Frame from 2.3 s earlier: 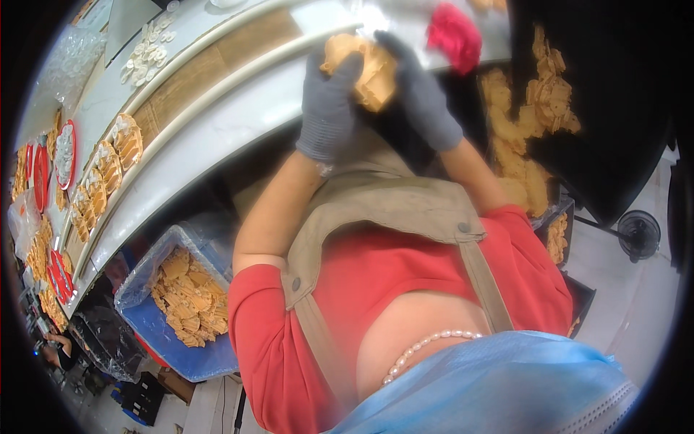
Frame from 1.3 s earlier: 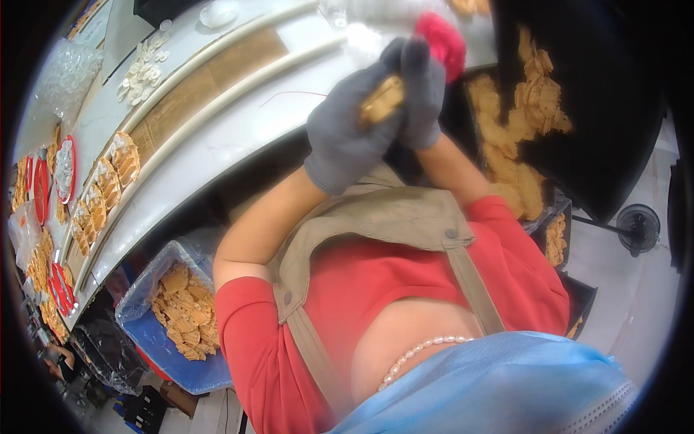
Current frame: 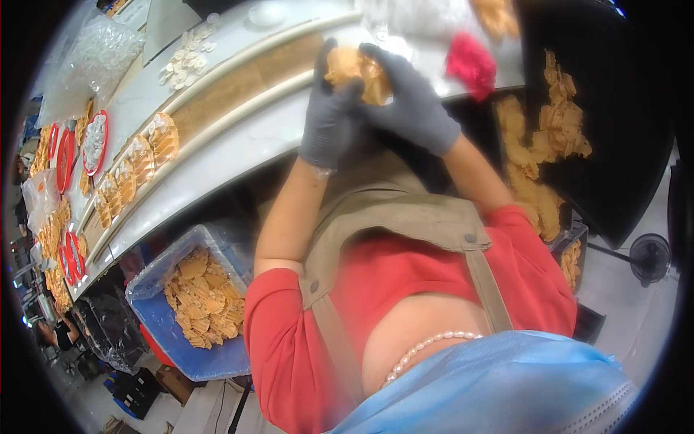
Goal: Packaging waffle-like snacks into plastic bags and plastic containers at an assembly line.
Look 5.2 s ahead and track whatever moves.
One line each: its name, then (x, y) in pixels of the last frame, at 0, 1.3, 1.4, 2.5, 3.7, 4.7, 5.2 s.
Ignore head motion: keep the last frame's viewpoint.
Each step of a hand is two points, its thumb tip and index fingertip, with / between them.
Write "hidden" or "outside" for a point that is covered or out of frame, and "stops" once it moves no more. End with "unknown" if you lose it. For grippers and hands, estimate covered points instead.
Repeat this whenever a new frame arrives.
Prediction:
orange plastic shell with white gears: (344, 68) (265, 138) (254, 139) (138, 203) (198, 152) (233, 138) (240, 135)
orange plastic cover shell: (373, 78) hidden hidden hidden (355, 40) stops
left hand: (357, 82)/(338, 43) (203, 122)/(261, 97) (195, 124)/(251, 97) (113, 220)/(126, 179) (148, 155)/(186, 118) (186, 134)/(225, 104) (193, 128)/(234, 101)
right hand: (356, 108)/(369, 52) (246, 109)/(223, 110) (236, 109)/(214, 111) (88, 136)/(84, 128) (279, 7)/(277, 6) outside outside/(384, 8)

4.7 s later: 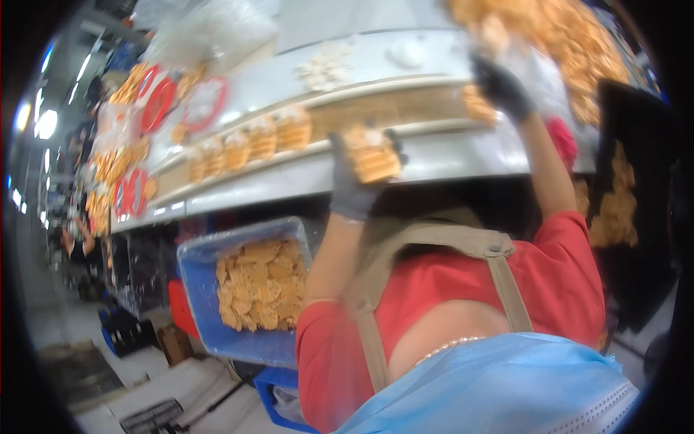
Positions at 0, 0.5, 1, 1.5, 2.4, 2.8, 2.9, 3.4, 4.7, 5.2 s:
orange plastic shell with white gears: (371, 154) (379, 154) (308, 169) (255, 187) (259, 173) (314, 161) (328, 161) (360, 162) (369, 162) (372, 161)
small white plastic gear: hidden hidden hidden hidden hidden (307, 133) (319, 133) (347, 137) (358, 137) (364, 135)
left hand: (329, 134)/(372, 123) (339, 132)/(381, 124) (264, 160)/(301, 139) (220, 189)/(244, 159) (220, 177)/(248, 144) (265, 160)/(308, 127) (278, 157)/(324, 127) (307, 157)/(359, 128) (320, 152)/(363, 121) (350, 156)/(375, 128)
right hand: (485, 60)/(477, 58) (508, 74)/(504, 82) (376, 63)/(364, 58) (229, 80)/(226, 72) (234, 90)/(224, 85) (319, 128)/(299, 121) (332, 130)/(311, 121) (355, 137)/(344, 127) (365, 137)/(355, 127) (372, 134)/(360, 125)

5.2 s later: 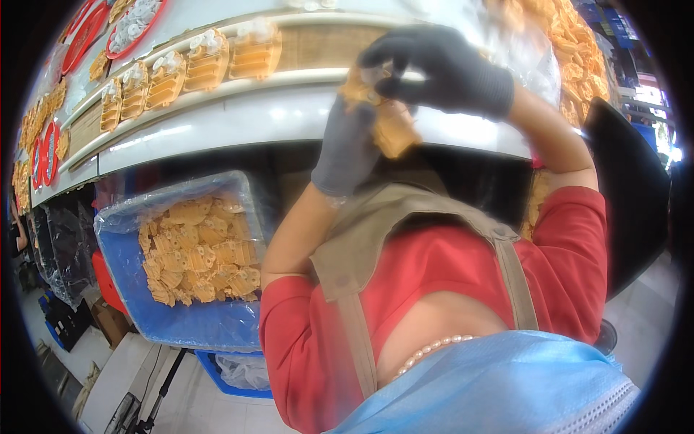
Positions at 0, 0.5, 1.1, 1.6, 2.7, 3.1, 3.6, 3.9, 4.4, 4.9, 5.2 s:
orange plastic shell with white gears: (382, 113) (389, 113) (397, 110) (419, 115) (436, 122) (430, 119) (441, 114) (446, 115) (446, 123) (446, 120) (466, 130)
orange plastic cover shell: hidden hidden hidden hidden (490, 74) (490, 74) (480, 68) (482, 93) (442, 114) (451, 116) (467, 130)
small white plastic gear: (374, 74) (392, 77) (393, 78) (418, 85) (427, 90) (429, 92) (438, 89) (445, 89) hidden hidden hidden
left hand: (361, 100)/(387, 69) (406, 120)/(389, 66) (399, 108)/(408, 76) (432, 113)/(428, 84) (449, 114)/(447, 87) (429, 104)/(432, 89) (441, 99)/(437, 80) (445, 103)/(444, 81) (460, 116)/(445, 81) (465, 129)/(443, 91) (473, 139)/(466, 100)
right hand: (386, 77)/(372, 60) (401, 83)/(385, 64) (433, 60)/(406, 32) (450, 81)/(435, 61) (447, 109)/(440, 95) (504, 107)/(503, 95) (498, 72)/(493, 63) (505, 112)/(489, 111) (467, 124)/(464, 127) (501, 84)/(478, 83) (510, 90)/(478, 101)

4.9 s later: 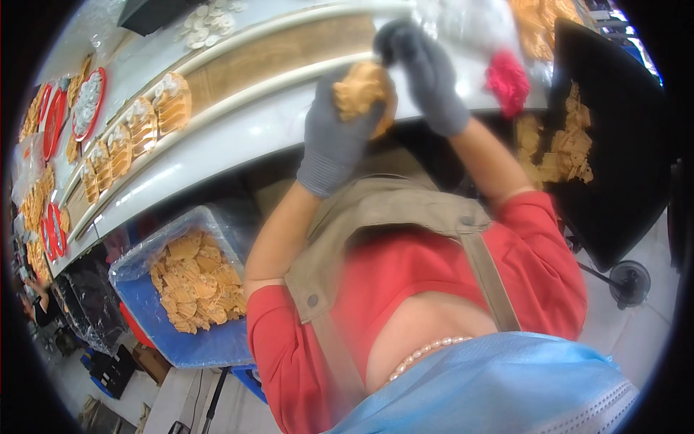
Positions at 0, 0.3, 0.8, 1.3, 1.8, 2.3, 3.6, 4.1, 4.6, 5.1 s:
orange plastic shell with white gears: (360, 100) (372, 104) (334, 69) (392, 104) (426, 70) (437, 114) hidden hidden hidden hidden
orange plastic cover shell: (369, 92) (380, 103) (335, 59) (386, 92) (427, 65) (429, 106) hidden hidden hidden hidden
orange plastic shell with white gears: (170, 103) (170, 103) (170, 103) (170, 103) (170, 103) (170, 103) (170, 103) (170, 103) (170, 103) (187, 89)
left hand: (383, 102)/(350, 70) (395, 109)/(370, 70) (337, 71)/(314, 43) (391, 110)/(374, 76) (431, 112)/(402, 52) (455, 125)/(445, 95) (439, 134)/(440, 119) (428, 123)/(426, 107) (411, 123)/(407, 105) (426, 123)/(411, 107)
right hand: (392, 37)/(379, 46) (386, 40)/(374, 68) (403, 55)/(385, 35) (394, 113)/(405, 69) (448, 68)/(422, 57) (453, 106)/(436, 90) (566, 238)/(571, 234) (548, 188)/(548, 182) (526, 133)/(523, 124) (534, 139)/(530, 130)

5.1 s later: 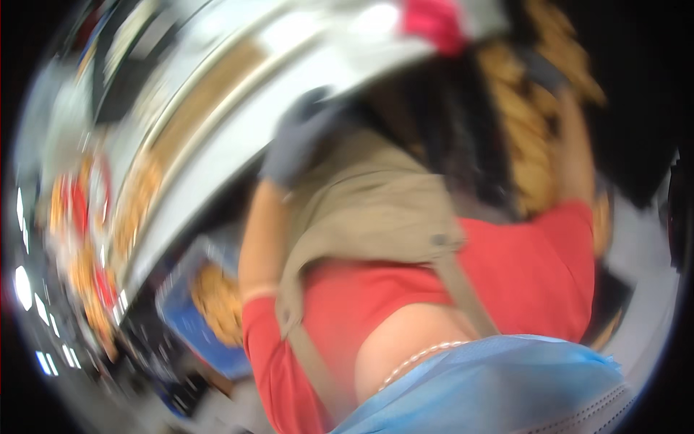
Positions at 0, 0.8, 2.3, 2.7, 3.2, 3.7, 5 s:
orange plastic shell with white gears: (152, 160) (164, 138) (213, 122) (238, 121) (243, 111) (239, 109) (242, 131)
orange plastic cover shell: hidden (414, 34) (238, 74) (248, 105) (259, 99) (258, 103) (258, 132)
left hand: (335, 107)/(329, 94) (170, 144)/(161, 143) (175, 122)/(209, 88) (204, 112)/(231, 86) (262, 106)/(241, 86) (272, 106)/(241, 83) (280, 123)/(245, 110)
right hand: (515, 71)/(508, 62) (428, 30)/(419, 13) (246, 64)/(242, 54) (260, 94)/(264, 72) (237, 58)/(252, 58) (232, 29)/(250, 66) (259, 86)/(270, 76)

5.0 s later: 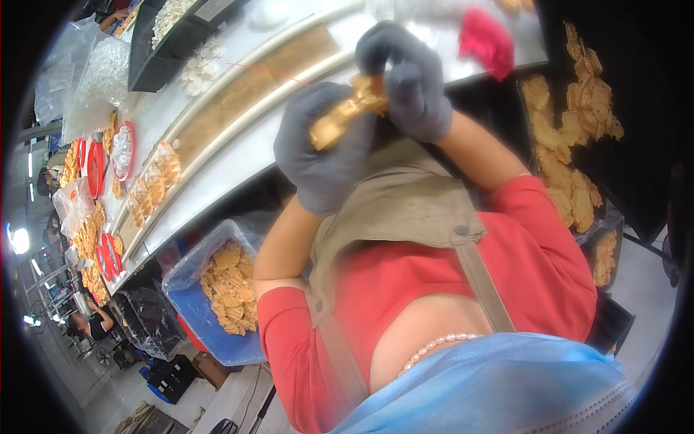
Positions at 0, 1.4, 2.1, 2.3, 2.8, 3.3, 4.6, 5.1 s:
orange plastic shell with white gears: (346, 109) (412, 75) hidden hidden hidden hidden hidden hidden
orange plastic cover shell: (351, 115) (420, 73) hidden hidden hidden hidden hidden hidden
orange plastic shell with white gears: (166, 164) (166, 164) (166, 164) (166, 164) (166, 164) (166, 164) (253, 87) (239, 92)
orange plastic shell with white gears: (153, 184) (153, 184) (153, 184) (153, 184) (153, 184) (153, 184) (224, 114) (218, 111)
orange plastic shell with white gears: (143, 199) (143, 199) (143, 199) (143, 199) (143, 199) (143, 199) (194, 137) hidden
orange plastic shell with white gears: (136, 210) (136, 210) (136, 210) (136, 210) (138, 205) (148, 186) (169, 161) (195, 133)
left hand: (367, 112)/(340, 91) (425, 88)/(411, 62) (438, 131)/(433, 104) (320, 105)/(309, 87) (137, 189)/(124, 207) (166, 167)/(141, 180) (159, 162)/(162, 150) (181, 136)/(197, 120)
right hand: (377, 71)/(367, 67) (441, 92)/(428, 91) (580, 190)/(585, 189) (577, 176)/(581, 174) (570, 158)/(570, 156) (466, 66)/(474, 72) (432, 36)/(430, 33) (405, 54)/(406, 52)

